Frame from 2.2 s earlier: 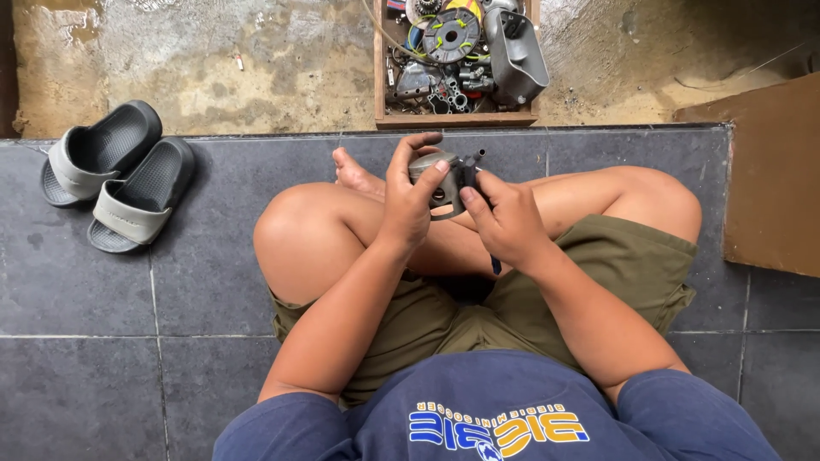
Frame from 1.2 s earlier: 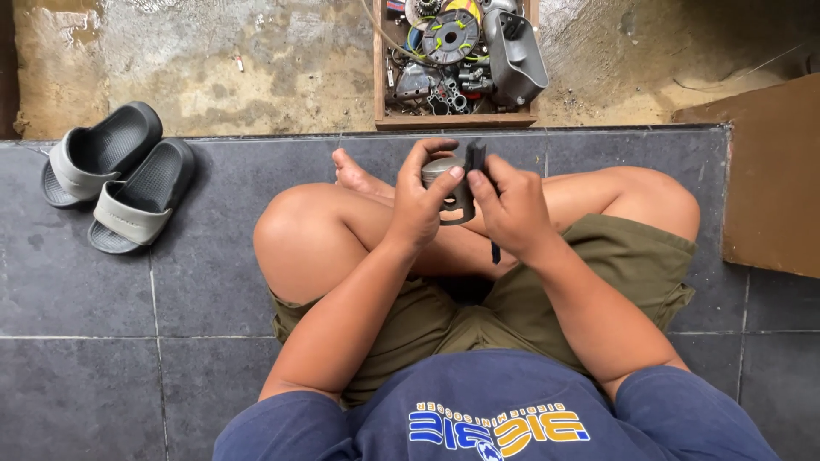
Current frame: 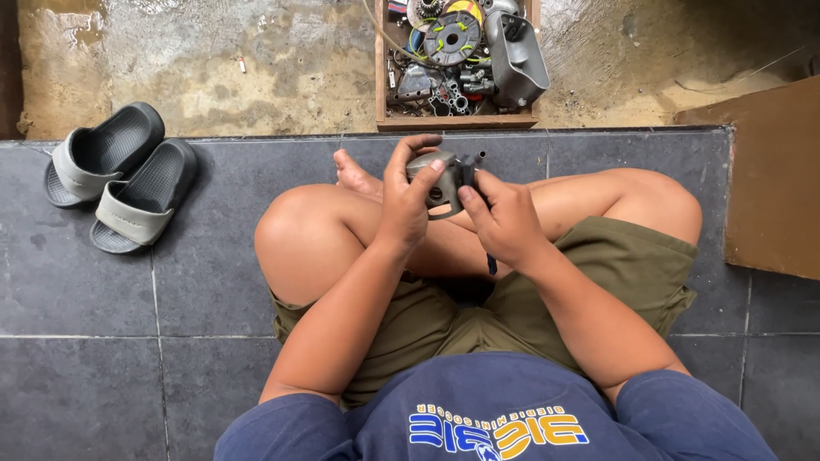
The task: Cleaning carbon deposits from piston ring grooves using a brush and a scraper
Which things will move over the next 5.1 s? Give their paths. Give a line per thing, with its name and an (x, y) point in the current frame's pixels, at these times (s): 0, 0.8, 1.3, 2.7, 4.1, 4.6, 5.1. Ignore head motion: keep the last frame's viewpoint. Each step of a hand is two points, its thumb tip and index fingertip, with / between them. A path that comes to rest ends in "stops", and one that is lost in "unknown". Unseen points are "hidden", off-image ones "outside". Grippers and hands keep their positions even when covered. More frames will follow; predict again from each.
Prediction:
grey metal piston: (438, 186) (445, 197) (443, 193) (441, 189) (445, 193) (451, 199) (441, 192)
left hand: (441, 162)/(438, 138) (450, 175)/(448, 147) (442, 169)/(443, 144) (442, 167)/(439, 140) (452, 171)/(449, 144) (464, 180)/(458, 152) (452, 170)/(443, 143)
right hand: (463, 187)/(473, 209) (475, 181)/(480, 210) (469, 180)/(477, 207) (469, 181)/(475, 206) (473, 171)/(478, 207) (483, 169)/(488, 201) (470, 187)/(480, 212)

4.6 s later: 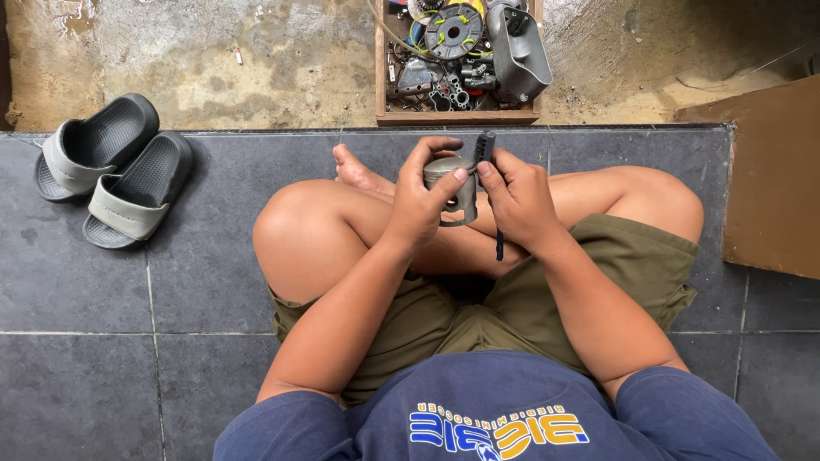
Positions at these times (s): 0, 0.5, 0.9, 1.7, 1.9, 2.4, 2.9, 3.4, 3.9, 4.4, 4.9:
grey metal piston: (452, 191) (442, 183) (444, 185) (448, 185) (449, 187) (453, 188) (454, 190) (445, 185) (431, 176) (452, 187) (434, 176)
black brush with thin scraper: (484, 156) (474, 172) (479, 167) (481, 156) (480, 156) (484, 148) (484, 149) (473, 171) (467, 175) (484, 163) (468, 173)
left hand: (465, 171)/(459, 142) (454, 161)/(445, 132) (459, 162)/(449, 133) (463, 166)/(452, 136) (465, 167)/(454, 137) (469, 170)/(458, 139) (474, 174)/(464, 143) (458, 163)/(451, 137) (434, 151)/(428, 123) (465, 167)/(460, 139) (438, 152)/(432, 123)
right hand: (485, 160)/(490, 193) (473, 178)/(482, 205) (476, 172)/(481, 201) (479, 161)/(478, 194) (480, 160)/(479, 194) (485, 149)/(478, 178) (483, 151)/(474, 176) (475, 177)/(468, 192) (469, 182)/(467, 198) (486, 169)/(481, 186) (469, 178)/(467, 193)

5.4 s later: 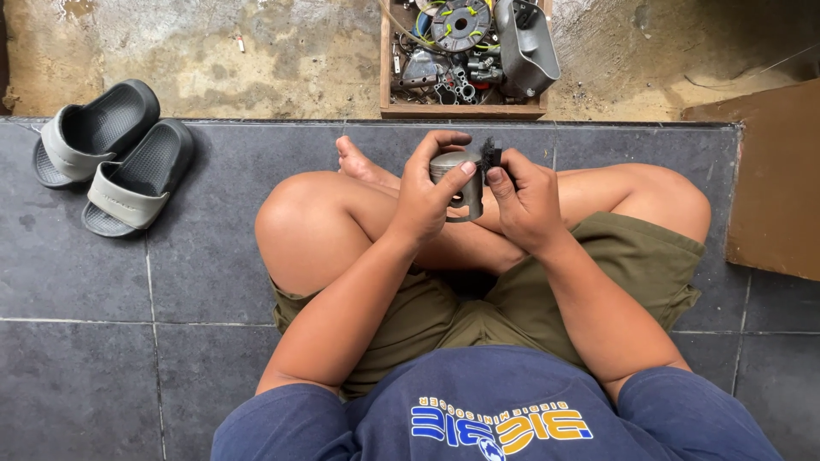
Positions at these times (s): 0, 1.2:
left hand: (476, 166)/(469, 138) (455, 161)/(452, 129)
right hand: (493, 167)/(485, 185) (478, 178)/(481, 186)

